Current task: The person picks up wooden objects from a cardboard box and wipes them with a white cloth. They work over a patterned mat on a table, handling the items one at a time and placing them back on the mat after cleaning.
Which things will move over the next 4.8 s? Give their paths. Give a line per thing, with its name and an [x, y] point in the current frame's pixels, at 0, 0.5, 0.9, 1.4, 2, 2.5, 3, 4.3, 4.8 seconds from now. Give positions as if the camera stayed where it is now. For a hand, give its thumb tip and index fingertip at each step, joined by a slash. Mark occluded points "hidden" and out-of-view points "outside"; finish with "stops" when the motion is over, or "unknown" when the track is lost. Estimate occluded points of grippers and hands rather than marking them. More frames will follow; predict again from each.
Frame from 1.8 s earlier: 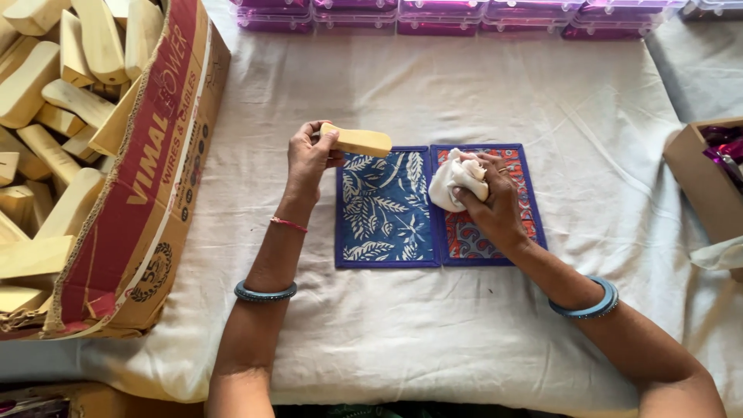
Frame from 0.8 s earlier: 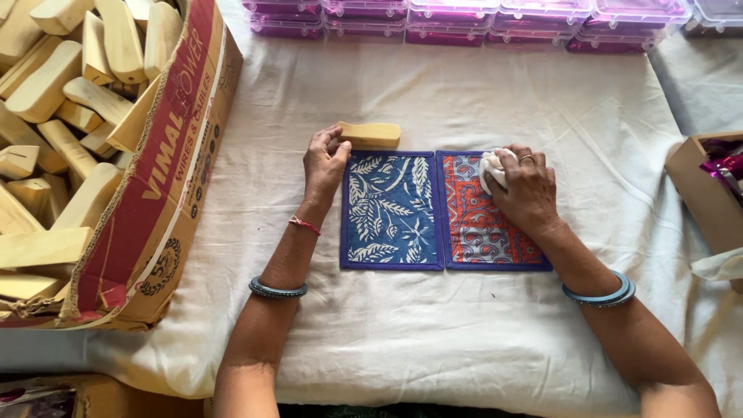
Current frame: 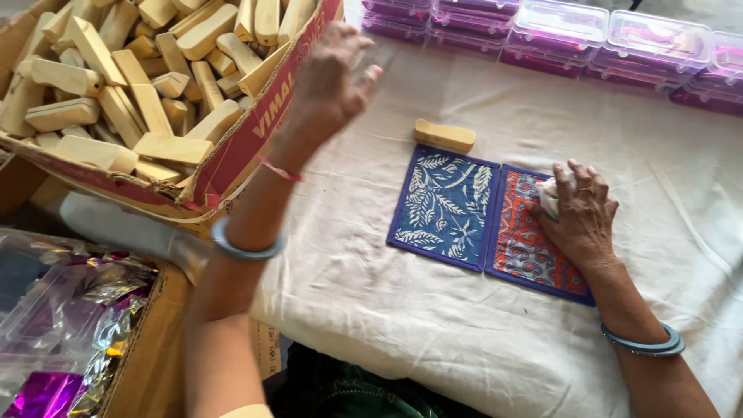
curved light wooden block: [96, 50] [72, 50] [90, 50] [511, 170] [517, 192] [510, 196] [513, 185] [522, 167] [525, 169]
white cloth: [555, 195] [552, 190] [555, 189] [561, 188] [550, 185] [486, 207] [523, 196] [552, 190] [516, 203]
left hand: [373, 71]/[367, 47] [153, 99]/[100, 81] [114, 63]/[87, 33] [490, 155]/[486, 145] [486, 213]/[486, 190] [474, 204]/[478, 195] [489, 208]/[489, 190] [499, 199]/[497, 174] [492, 206]/[499, 176]
right hand: [527, 210]/[553, 169] [533, 199]/[568, 166] [531, 200]/[572, 166] [545, 196]/[574, 170] [549, 188]/[568, 164] [488, 224]/[475, 196] [516, 209]/[524, 181] [547, 196]/[561, 179] [504, 223]/[505, 188]

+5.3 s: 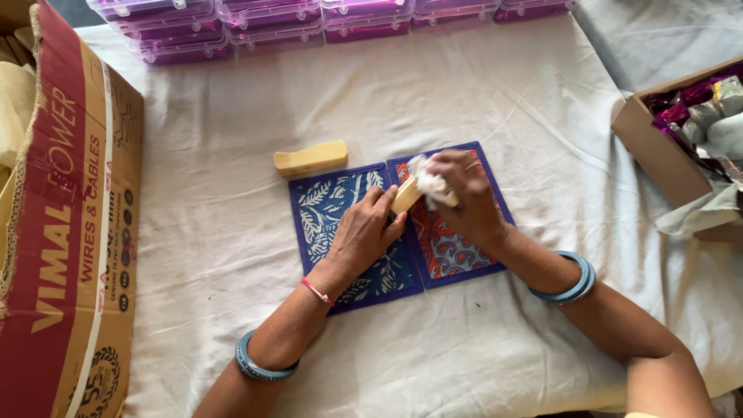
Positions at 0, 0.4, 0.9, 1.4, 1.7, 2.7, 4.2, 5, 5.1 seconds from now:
white cloth: [431, 181] [431, 184] [437, 172] [413, 207] [428, 181] [439, 173] [424, 188] [439, 176] [439, 178]
left hand: [405, 217]/[393, 186] [402, 218]/[391, 190] [381, 193]/[387, 185] [390, 195]/[393, 189] [404, 214]/[392, 177] [404, 215]/[394, 185] [395, 200]/[388, 196] stops
right hand: [436, 184]/[436, 164] [425, 202]/[420, 177] [430, 191]/[429, 162] [410, 230]/[394, 199] [425, 191]/[417, 164] [430, 186]/[426, 161] [417, 202]/[406, 173] [431, 191]/[429, 160] [434, 191]/[426, 160]

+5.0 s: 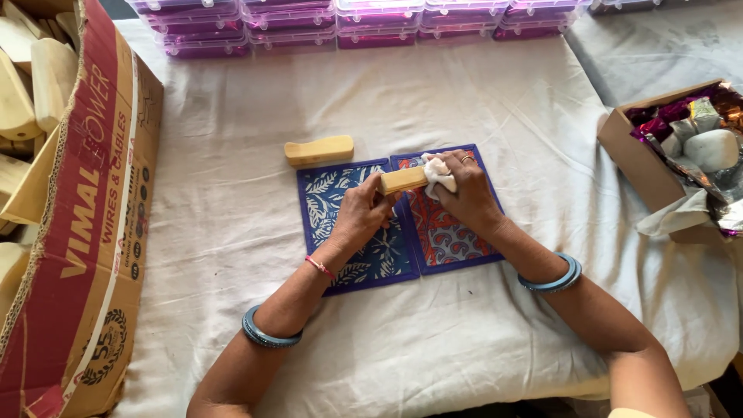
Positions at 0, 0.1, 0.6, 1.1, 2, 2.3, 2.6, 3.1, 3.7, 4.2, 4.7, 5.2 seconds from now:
curved light wooden block: [407, 179] [407, 179] [394, 177] [404, 183] [407, 193] [403, 197] [392, 210] [391, 201] [391, 204] [394, 201] [394, 204] [398, 193]
white cloth: [439, 173] [438, 175] [444, 182] [421, 196] [429, 194] [447, 179] [415, 193] [416, 194] [414, 204] [421, 186] [425, 187] [398, 233]
left hand: [400, 194]/[388, 193] [401, 194]/[387, 193] [394, 180]/[385, 167] [401, 204]/[405, 175] [410, 209]/[410, 187] [405, 194]/[404, 187] [383, 177]/[407, 193] [369, 170]/[409, 179] [370, 173]/[409, 181] [383, 179]/[412, 172] [377, 178]/[407, 167] [371, 176]/[405, 164]
right hand: [431, 187]/[430, 158] [433, 187]/[428, 157] [430, 188]/[434, 164] [406, 226]/[406, 186] [424, 207]/[418, 178] [439, 183]/[440, 157] [407, 211]/[403, 179] [417, 217]/[401, 188] [418, 228]/[399, 198] [429, 198]/[421, 169] [413, 213]/[407, 186] [396, 258]/[377, 242]

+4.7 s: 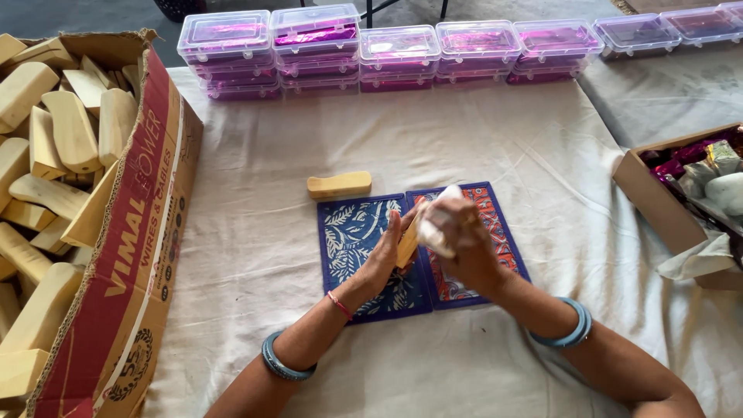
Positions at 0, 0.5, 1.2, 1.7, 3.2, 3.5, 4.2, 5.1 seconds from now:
curved light wooden block: [410, 237] [414, 226] [420, 233] [413, 232] [420, 229] [416, 224] [422, 226] [419, 211]
white cloth: [440, 222] [413, 265] [447, 213] [443, 219] [470, 211] [433, 231] [453, 227] [422, 256]
left hand: [394, 212]/[423, 201] [388, 210]/[421, 199] [420, 253]/[405, 189] [402, 255]/[407, 198] [430, 239]/[425, 211] [426, 244]/[423, 216] [426, 239]/[425, 210] [401, 215]/[418, 204]
right hand: [429, 246]/[423, 220] [411, 290]/[392, 274] [454, 225]/[451, 198] [439, 233]/[436, 210] [454, 220]/[458, 197] [435, 243]/[424, 213] [441, 224]/[447, 223] [427, 270]/[414, 237]

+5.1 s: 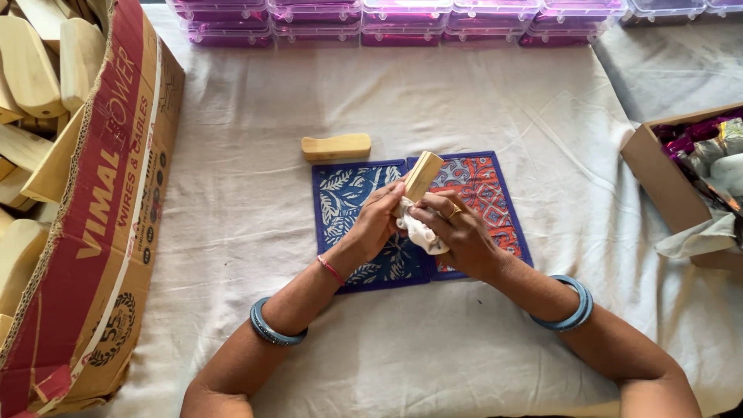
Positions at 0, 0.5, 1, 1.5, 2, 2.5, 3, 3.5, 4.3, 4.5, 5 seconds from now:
curved light wooden block: [419, 180] [417, 180] [417, 201] [416, 195] [418, 194] [416, 194] [412, 196] [418, 186] [415, 194] [421, 194] [415, 184]
white cloth: [421, 228] [444, 206] [444, 192] [425, 204] [446, 188] [441, 190] [427, 204] [456, 182] [434, 207] [435, 211] [441, 207]
left hand: [401, 184]/[418, 173] [419, 194]/[414, 160] [413, 220]/[409, 183] [410, 217]/[401, 200] [412, 218]/[402, 199] [410, 217]/[400, 201] [405, 215]/[401, 199] [411, 203]/[397, 192] [411, 211]/[421, 185] [409, 216]/[427, 185] [418, 196]/[413, 169]
right hand: [426, 242]/[415, 207] [448, 205]/[450, 184] [450, 202]/[445, 179] [432, 220]/[425, 189] [450, 201]/[443, 171] [442, 212]/[432, 178] [426, 228]/[405, 202] [446, 187]/[453, 175] [419, 225]/[412, 198] [428, 225]/[417, 206] [431, 223]/[426, 204]

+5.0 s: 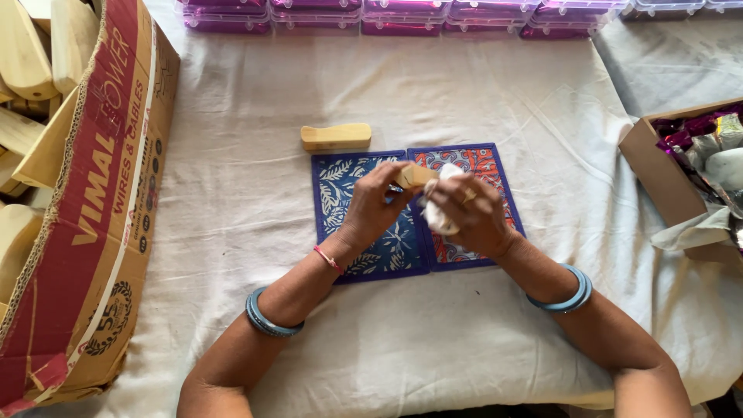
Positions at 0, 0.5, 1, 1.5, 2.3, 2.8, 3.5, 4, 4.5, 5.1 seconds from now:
white cloth: [441, 201] [440, 199] [438, 199] [426, 214] [458, 183] [445, 185] [464, 178] [433, 192] [453, 187] [474, 177]
left hand: [418, 189]/[414, 162] [422, 208]/[427, 152] [415, 201]/[416, 174] [406, 204]/[413, 170] [417, 199]/[408, 174] [420, 199]/[407, 181] [404, 195]/[412, 165] [409, 197]/[406, 181] [409, 198]/[407, 187] [420, 210]/[404, 180]
right hand: [431, 217]/[426, 197] [428, 212]/[428, 191] [427, 220]/[421, 196] [420, 222]/[411, 193] [446, 188]/[453, 170] [436, 197]/[432, 175] [452, 186]/[458, 168] [431, 217]/[407, 187] [454, 200]/[448, 176] [467, 184]/[476, 161]

